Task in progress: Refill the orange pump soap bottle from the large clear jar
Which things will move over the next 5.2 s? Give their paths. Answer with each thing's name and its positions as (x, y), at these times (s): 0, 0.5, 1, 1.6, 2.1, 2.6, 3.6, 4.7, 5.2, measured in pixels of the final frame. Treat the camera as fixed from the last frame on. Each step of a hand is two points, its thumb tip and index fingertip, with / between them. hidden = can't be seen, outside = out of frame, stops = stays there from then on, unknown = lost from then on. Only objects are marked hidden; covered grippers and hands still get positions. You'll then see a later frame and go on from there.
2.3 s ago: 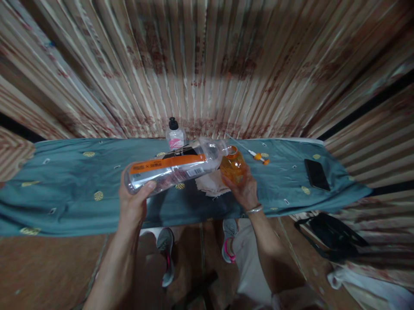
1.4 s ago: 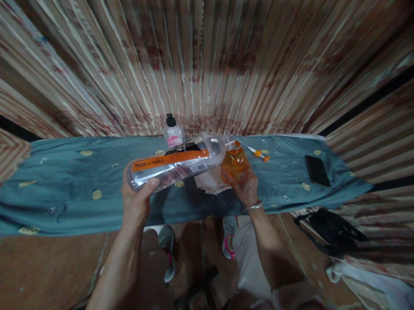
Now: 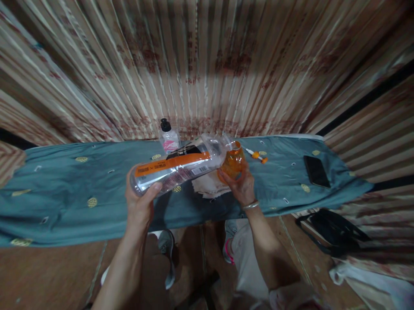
large clear bottle with orange label: (179, 166) (176, 167) (169, 169) (167, 169) (168, 169) stops
left hand: (163, 181)/(143, 166) (159, 183)/(138, 167) (154, 185)/(132, 168) (150, 185)/(129, 167) (151, 185)/(129, 168) stops

